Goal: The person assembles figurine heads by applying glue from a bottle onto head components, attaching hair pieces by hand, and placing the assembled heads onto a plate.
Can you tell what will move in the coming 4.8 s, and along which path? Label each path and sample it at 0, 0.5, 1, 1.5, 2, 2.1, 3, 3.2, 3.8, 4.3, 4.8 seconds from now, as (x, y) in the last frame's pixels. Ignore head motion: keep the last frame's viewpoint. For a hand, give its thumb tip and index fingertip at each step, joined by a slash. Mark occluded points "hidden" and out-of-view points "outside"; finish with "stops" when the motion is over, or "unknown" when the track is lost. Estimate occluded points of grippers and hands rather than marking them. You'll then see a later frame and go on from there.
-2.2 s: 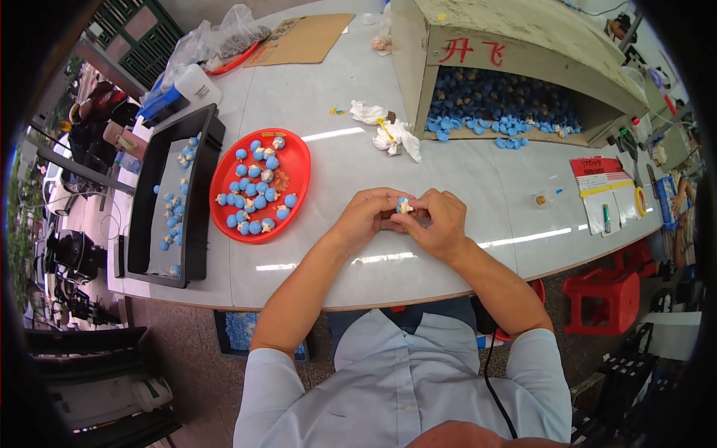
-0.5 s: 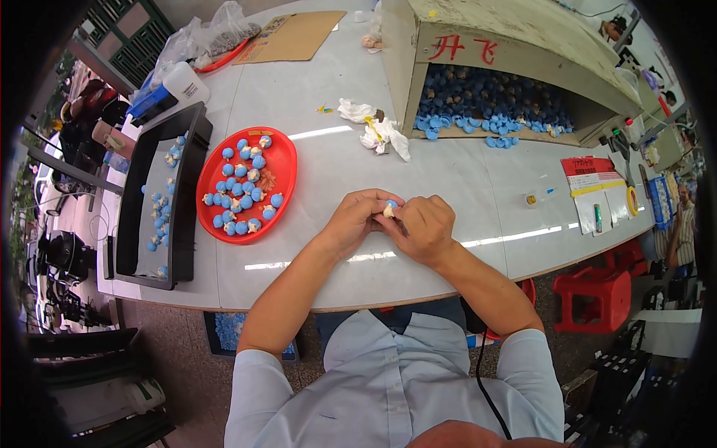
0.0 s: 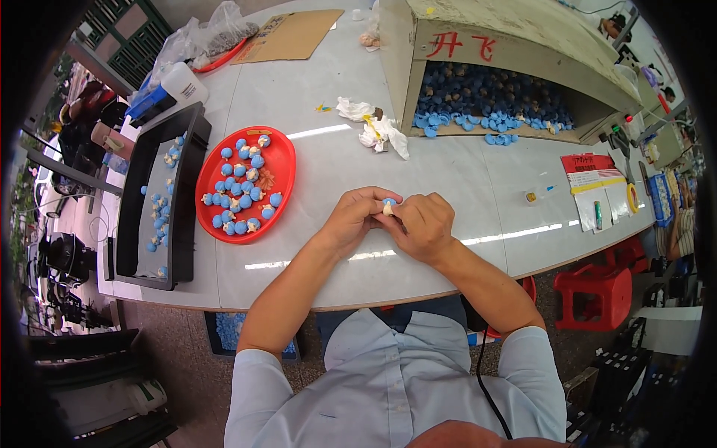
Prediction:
blue-haired figurine head: (388, 206) (389, 206) (390, 204) (390, 193) (388, 186) (389, 185) hidden hidden (263, 185) stops
left hand: (382, 202)/(398, 200) (381, 200)/(397, 196) (384, 198)/(396, 193) (389, 195)/(395, 180) (391, 197)/(389, 174) (388, 191)/(388, 176) (264, 182)/(251, 167) (292, 162)/(273, 144) (372, 183)/(369, 171) (368, 182)/(364, 172) (366, 180)/(363, 172)
right hand: (384, 214)/(399, 214) (385, 214)/(401, 213) (389, 210)/(402, 206) (391, 204)/(407, 198) (401, 191)/(396, 178) (403, 186)/(396, 177) (424, 158)/(423, 154) (467, 129)/(468, 121) (450, 99)/(456, 84) (457, 96)/(458, 86) (452, 94)/(448, 80)

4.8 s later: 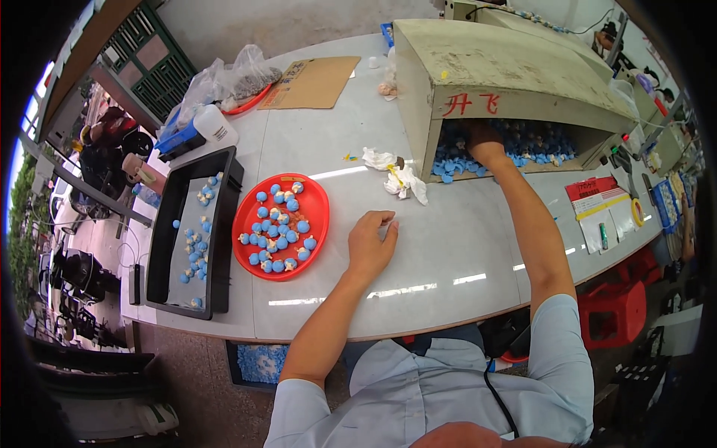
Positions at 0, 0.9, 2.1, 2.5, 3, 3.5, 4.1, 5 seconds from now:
blue-haired figurine head: hidden (429, 239) (400, 261) stops
left hand: (396, 223)/(392, 215) (425, 232)/(429, 228) (364, 260)/(352, 233) unknown
right hand: (468, 137)/(465, 124) (431, 244)/(426, 228) (491, 269)/(492, 247) unknown

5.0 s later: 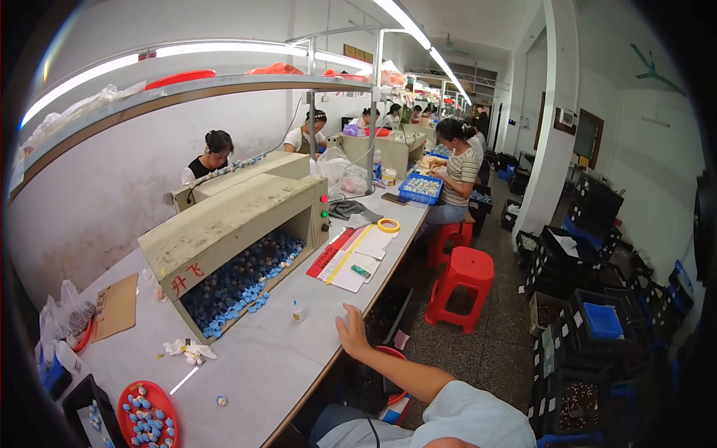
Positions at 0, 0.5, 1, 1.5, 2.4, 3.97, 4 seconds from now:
blue-haired figurine head: (222, 401) (222, 401) (222, 401) (222, 401) (236, 385) (239, 391) (239, 391)
glue bottle with blue nozzle: (297, 314) (297, 314) (297, 314) (297, 314) (264, 348) (247, 378) (248, 378)
left hand: outside (310, 432)/(304, 421) (305, 416)/(299, 408) outside (243, 388)/(239, 381) (245, 393)/(244, 391) (245, 393)/(244, 391)
right hand: (337, 320)/(346, 305) (346, 320)/(360, 302) (340, 320)/(354, 301) (313, 327)/(321, 304) (270, 352)/(271, 343) (256, 388)/(251, 379) (256, 388)/(251, 379)

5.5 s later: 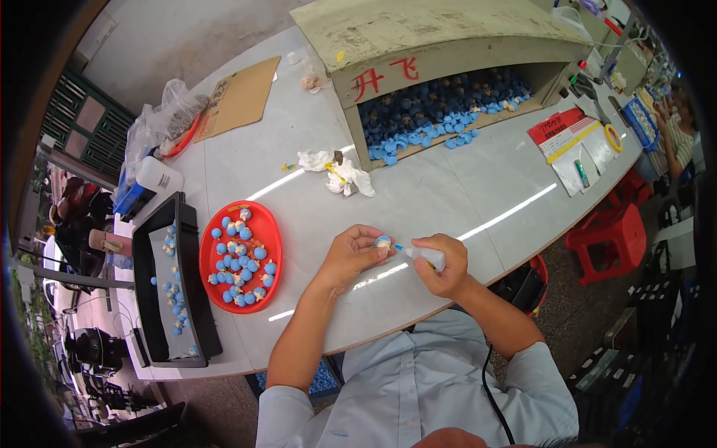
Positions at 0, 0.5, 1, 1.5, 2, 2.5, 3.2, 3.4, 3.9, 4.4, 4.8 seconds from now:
blue-haired figurine head: (383, 243) (382, 243) (381, 242) (383, 241) (385, 243) (382, 238) (372, 229) (373, 224) (371, 227) (379, 235) (374, 229)
glue bottle with blue nozzle: (429, 256) (425, 256) (430, 252) (523, 184) (527, 187) (517, 188) stops
blue hair piece: hidden hidden hidden hidden hidden hidden (414, 188) (391, 214) (387, 226) (383, 218) (381, 227)
left hand: (386, 249)/(382, 234) (384, 250)/(382, 235) (384, 250)/(382, 233) (387, 245)/(387, 234) (386, 245)/(389, 237) (385, 239)/(385, 233) (376, 229)/(374, 222) (374, 223)/(373, 218) (370, 223)/(373, 220) (362, 222)/(378, 222) (360, 224)/(377, 222)
right hand: (417, 258)/(419, 242) (414, 256)/(412, 240) (420, 255)/(420, 237) (516, 187)/(523, 176) (519, 188)/(529, 178) (503, 202)/(507, 195) (422, 186)/(419, 175) (396, 215)/(391, 201) (392, 232)/(388, 219) (384, 224)/(383, 212) (382, 236)/(383, 218)

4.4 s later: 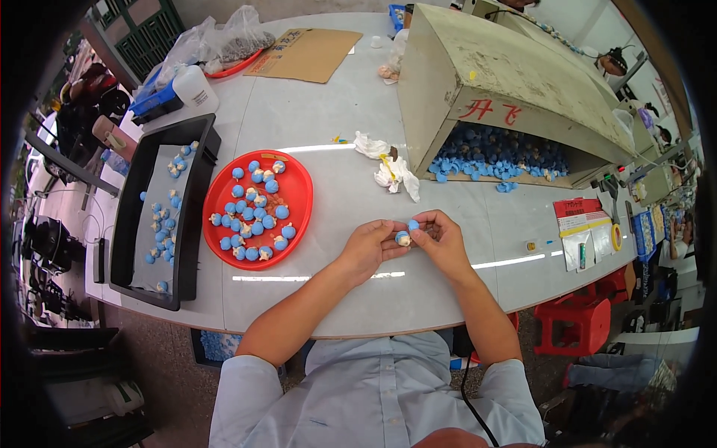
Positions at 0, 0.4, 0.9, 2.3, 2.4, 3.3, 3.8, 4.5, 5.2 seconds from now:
blue-haired figurine head: (403, 239) (400, 232) (405, 233) (416, 237) (416, 237) (417, 235) (413, 242) (417, 246) (415, 249)
blue hair piece: (413, 225) (411, 233) (416, 227) (419, 232) (418, 232) (418, 230) (414, 238) (417, 243) (416, 245)
left hand: (394, 221)/(406, 226) (390, 222)/(404, 226) (398, 223)/(411, 231) (412, 227)/(423, 233) (413, 227)/(423, 233) (405, 222)/(415, 235) (408, 227)/(410, 241) (411, 226)/(416, 246) (412, 232)/(410, 245)
right hand: (413, 231)/(414, 220) (410, 241)/(417, 226) (414, 236)/(420, 223) (426, 241)/(425, 225) (427, 240)/(425, 225) (415, 237)/(423, 230) (417, 221)/(419, 241) (425, 227)/(420, 243) (419, 228)/(415, 245)

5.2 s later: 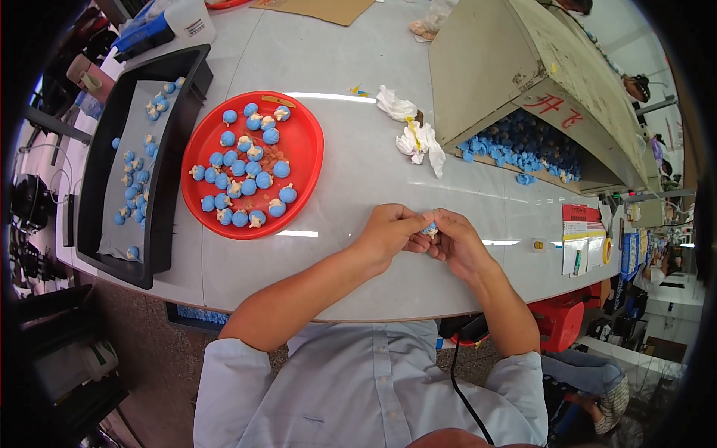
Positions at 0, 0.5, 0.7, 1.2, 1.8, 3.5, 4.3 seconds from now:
blue-haired figurine head: (430, 230) (430, 230) (429, 229) (427, 231) (427, 215) (425, 223) (427, 225)
blue hair piece: (431, 226) (431, 226) (431, 226) (429, 228) (428, 211) (428, 223) (429, 225)
left hand: (430, 211)/(424, 225) (430, 213)/(422, 225) (430, 213)/(422, 224) (428, 213)/(420, 224) (424, 209)/(422, 209) (422, 215)/(423, 217) (425, 218)/(424, 220)

